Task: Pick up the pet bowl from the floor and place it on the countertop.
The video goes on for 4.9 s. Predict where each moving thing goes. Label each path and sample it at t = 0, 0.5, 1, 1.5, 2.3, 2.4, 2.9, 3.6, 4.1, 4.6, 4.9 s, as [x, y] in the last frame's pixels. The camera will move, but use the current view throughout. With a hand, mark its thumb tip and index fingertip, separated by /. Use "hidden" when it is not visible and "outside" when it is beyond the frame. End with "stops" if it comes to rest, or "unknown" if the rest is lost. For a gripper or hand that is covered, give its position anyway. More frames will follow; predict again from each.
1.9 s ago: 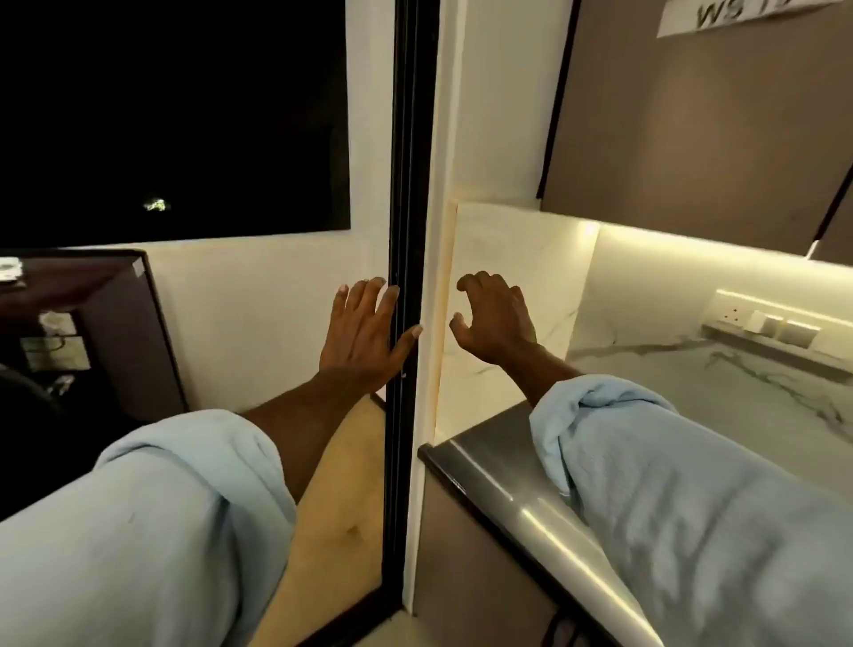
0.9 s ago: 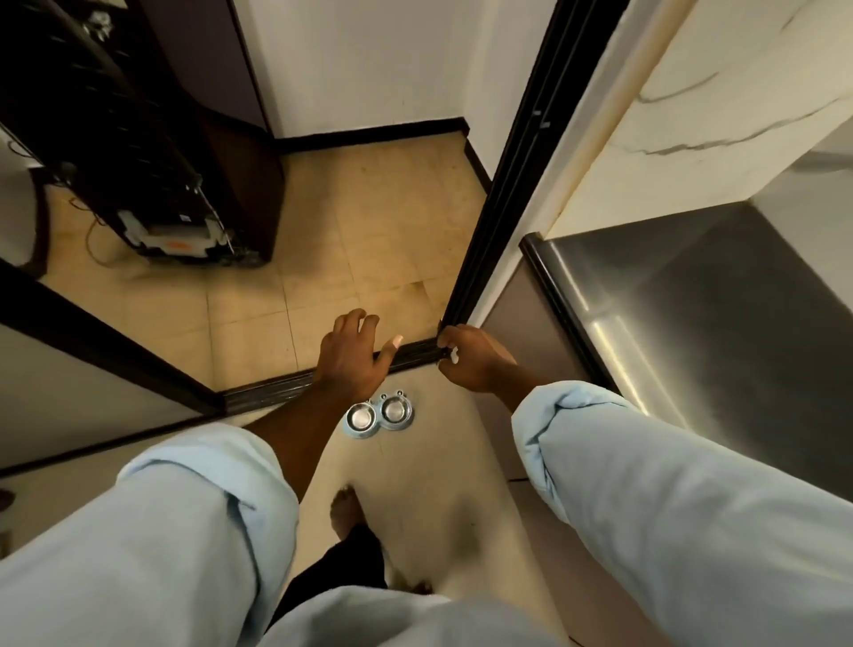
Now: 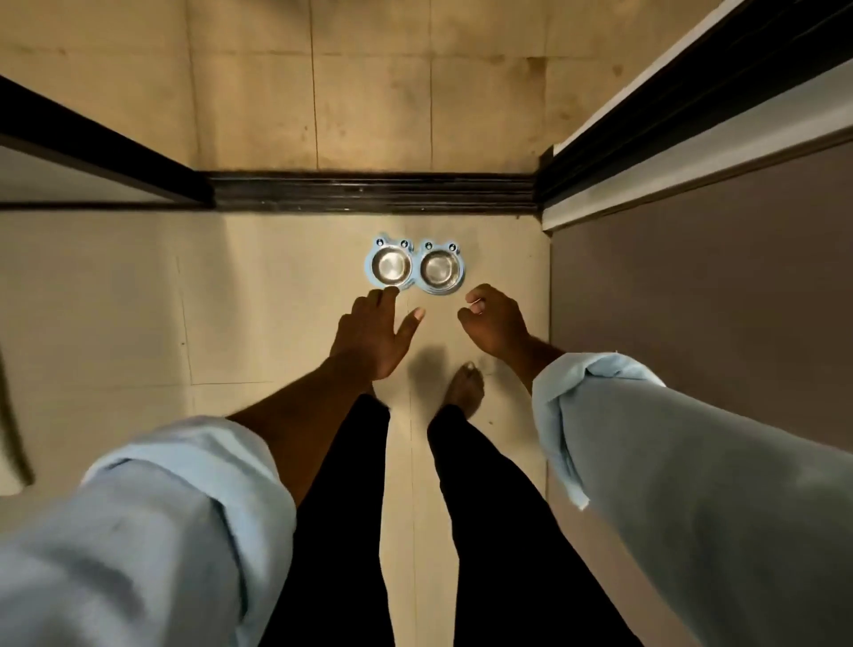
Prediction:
small steel pet bowl: [391, 265] [391, 265] [393, 265] [390, 270] [382, 174] [393, 124] outside hidden outside outside outside
small steel pet bowl: [440, 268] [440, 268] [441, 267] [443, 272] [505, 161] [529, 120] outside hidden outside outside outside
left hand: [416, 310]/[393, 294] [398, 292]/[376, 282] [391, 273]/[380, 288] [384, 291]/[380, 290] [365, 200]/[351, 204] [372, 159]/[351, 162] outside outside outside outside outside
right hand: [462, 314]/[467, 307] [447, 280]/[453, 280] [446, 276]/[462, 293] [453, 286]/[460, 285] [529, 184]/[530, 184] [564, 148]/[562, 150] outside outside outside outside outside

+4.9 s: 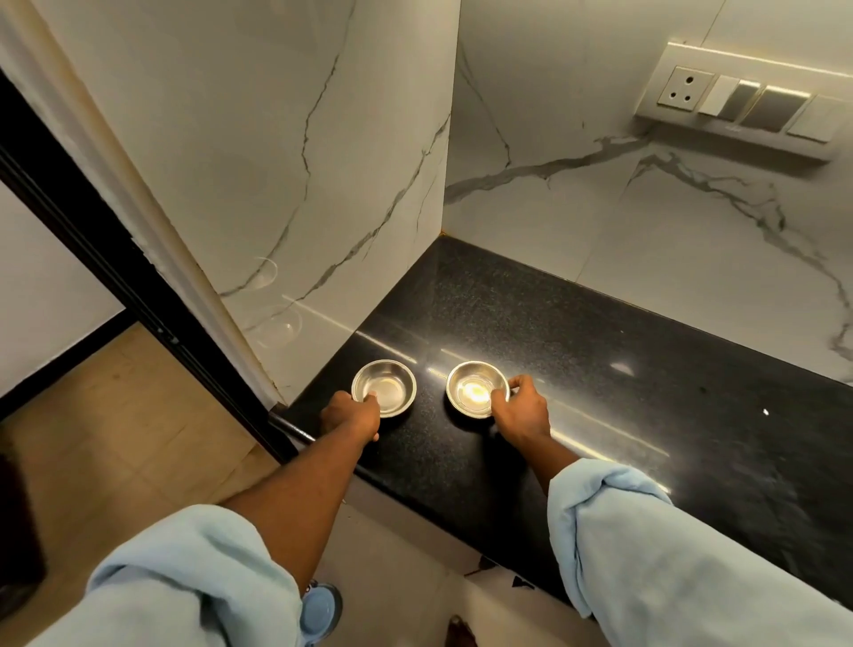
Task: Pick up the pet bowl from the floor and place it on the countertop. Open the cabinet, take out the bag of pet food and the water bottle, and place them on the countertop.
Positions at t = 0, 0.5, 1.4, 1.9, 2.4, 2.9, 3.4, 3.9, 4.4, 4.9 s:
small steel pet bowl: [384, 388] [390, 392] [397, 446] hidden hidden hidden hidden hidden hidden hidden
left hand: [369, 396]/[355, 407] [391, 394]/[345, 389] [679, 179]/[657, 116] outside outside outside unknown
right hand: [495, 391]/[505, 390] [520, 391]/[534, 381] [746, 260]/[809, 187] outside outside unknown

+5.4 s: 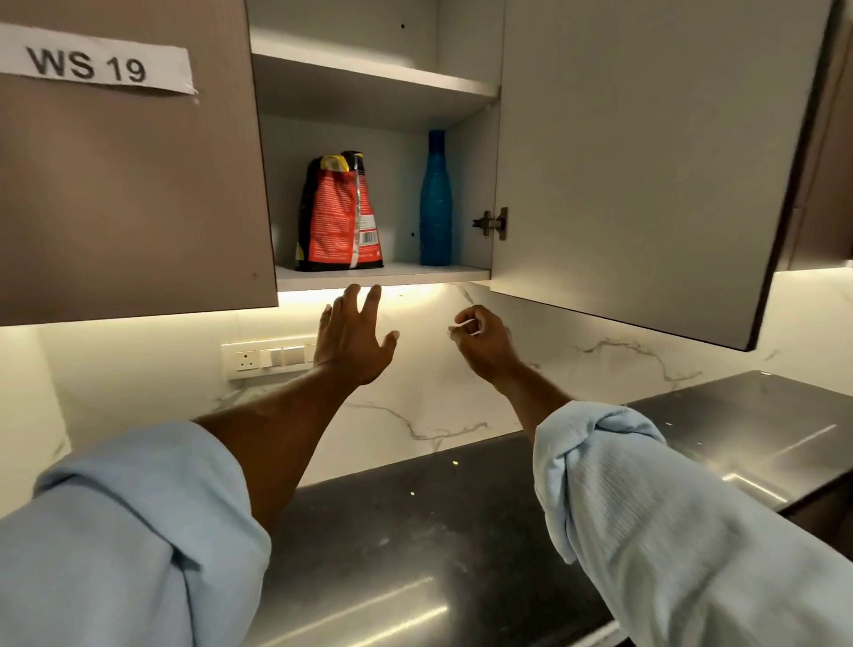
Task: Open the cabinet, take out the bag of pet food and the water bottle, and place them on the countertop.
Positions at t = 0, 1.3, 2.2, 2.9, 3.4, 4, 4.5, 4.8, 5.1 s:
red and black pet food bag: [339, 215] [340, 213] [354, 212] [355, 321] [333, 461] [289, 543] [280, 563] [283, 556] [287, 544]
red plastic scoop cup: hidden hidden hidden hidden [326, 417] [288, 487] [270, 505] stops
left hand: [397, 332]/[372, 287] [351, 255]/[302, 232] [357, 278]/[333, 244] [349, 400]/[310, 344] [311, 530]/[297, 481] [271, 578]/[258, 545] [261, 591]/[242, 560] [260, 583]/[232, 538] [257, 566]/[226, 519]
right hand: [449, 329]/[455, 324] [356, 243]/[379, 227] [362, 249]/[385, 228] [358, 371]/[363, 332] [339, 507]/[348, 461] [301, 562]/[307, 519] [293, 577]/[297, 527] [294, 579]/[307, 517] [304, 549]/[317, 496]

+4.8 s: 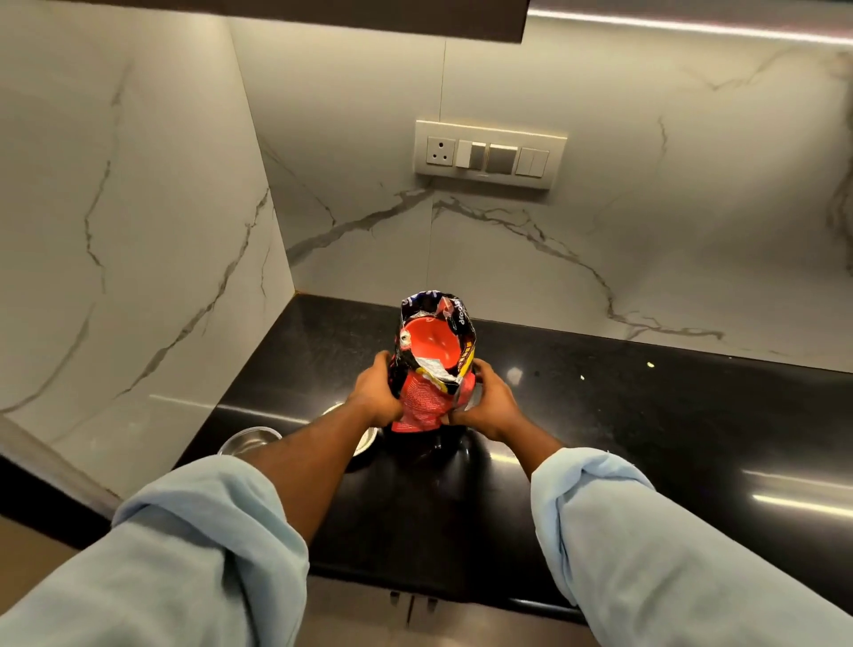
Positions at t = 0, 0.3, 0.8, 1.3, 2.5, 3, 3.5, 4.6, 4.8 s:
blue plastic water bottle: outside outside outside outside outside outside outside [751, 194] [642, 308]
left hand: [406, 410]/[389, 353] [405, 401]/[385, 338] [437, 348]/[425, 310] [624, 94]/[585, 111] outside/[712, 2] outside outside/[720, 16] [520, 314]/[516, 267] [491, 372]/[489, 338]
right hand: [438, 424]/[465, 363] [455, 406]/[482, 353] [509, 369]/[525, 337] [705, 130]/[715, 151] outside outside outside [623, 278]/[728, 262] [560, 370]/[641, 355]

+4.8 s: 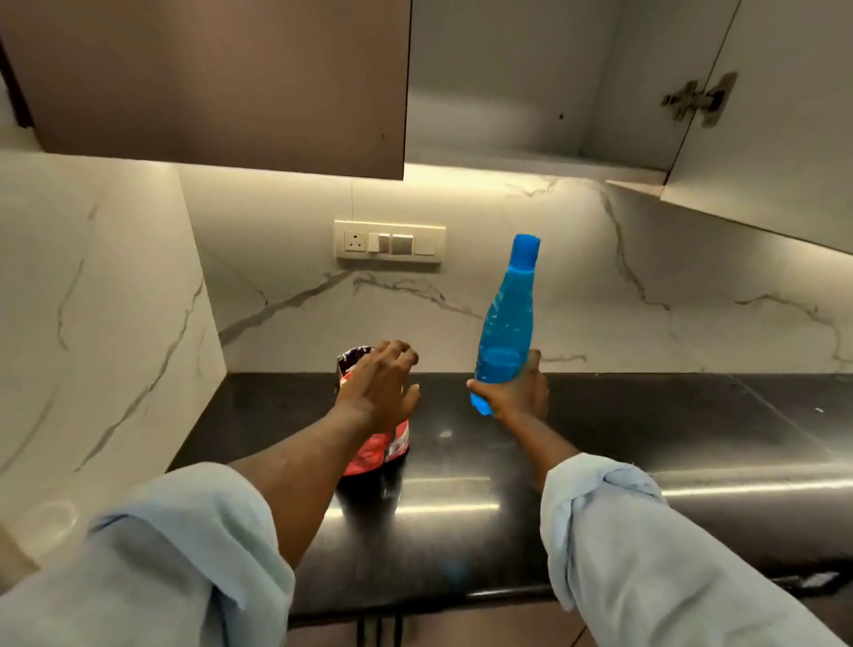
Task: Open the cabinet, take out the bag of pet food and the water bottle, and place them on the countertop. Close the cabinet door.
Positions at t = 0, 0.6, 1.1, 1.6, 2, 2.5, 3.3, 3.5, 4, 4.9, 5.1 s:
brown cabinet door with instruction sheet: [776, 100] [776, 100] [776, 100] [776, 100] [776, 100] [776, 100] outside outside outside outside outside
blue plastic water bottle: [508, 328] [483, 426] [480, 439] stops
left hand: [417, 388]/[412, 365] [437, 460]/[434, 438] [444, 460]/[440, 439] [466, 441]/[462, 414] [498, 400]/[492, 374] [540, 334]/[527, 301] [602, 314]/[589, 276] [605, 314]/[590, 278] [592, 263]/[548, 224] [462, 164]/[450, 212] [466, 157]/[454, 215]
right hand: [466, 380]/[515, 361] [450, 466]/[486, 441] [450, 478]/[489, 446] [503, 467]/[520, 438] [576, 389]/[594, 373] [747, 295]/[695, 290] [821, 250]/[810, 243] [782, 245]/[774, 239] [649, 208]/[610, 225] [547, 178]/[562, 211] [544, 179]/[558, 213]

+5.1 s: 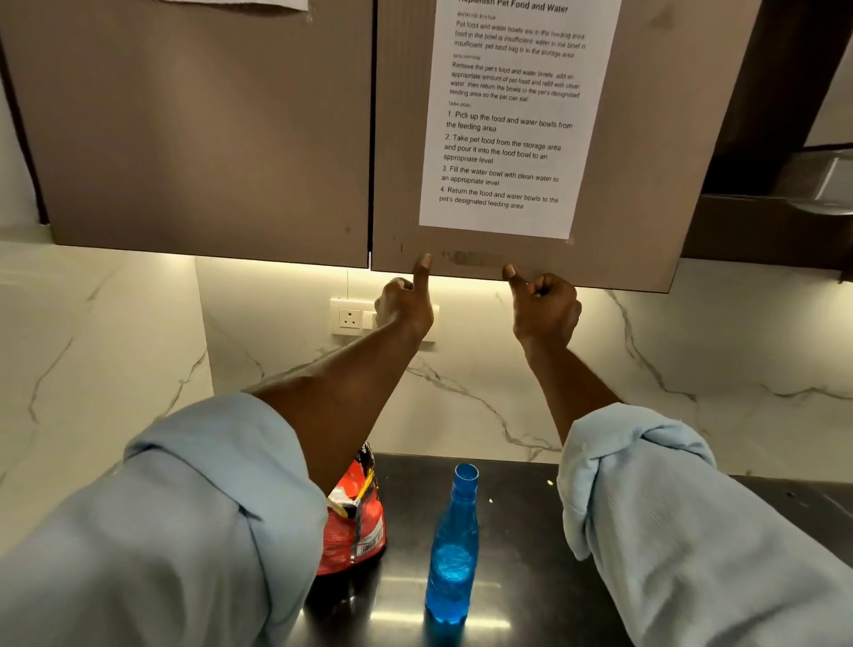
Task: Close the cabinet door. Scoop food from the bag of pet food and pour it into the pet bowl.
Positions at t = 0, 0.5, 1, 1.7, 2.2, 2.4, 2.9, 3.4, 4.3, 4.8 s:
brown cabinet door with instruction sheet: [544, 107] [540, 120] [428, 268] stops
red and black pet food bag: [352, 518] [352, 518] [352, 518] [344, 519] [342, 516] [341, 516] [340, 516] [338, 514] [339, 512] [328, 515]
red plastic scoop cup: [337, 472] [337, 472] [337, 472] [337, 472] [337, 472] [337, 472] [334, 481] [339, 464] [348, 449] [292, 422]
left hand: [426, 250]/[424, 301] [416, 250]/[410, 301] [329, 372]/[319, 389] [322, 461]/[308, 478] [301, 465]/[298, 478] [304, 465]/[299, 481] [304, 470]/[298, 490] [306, 464]/[303, 494] [306, 461]/[302, 493] [235, 474]/[245, 502]
right hand: [511, 269]/[527, 303] [510, 269]/[526, 299] [347, 383]/[360, 394] [334, 474]/[329, 465] [329, 488]/[350, 446] [354, 467]/[352, 451] [335, 465]/[344, 467] [322, 478]/[336, 443] [373, 421]/[360, 435] [313, 389]/[305, 407]

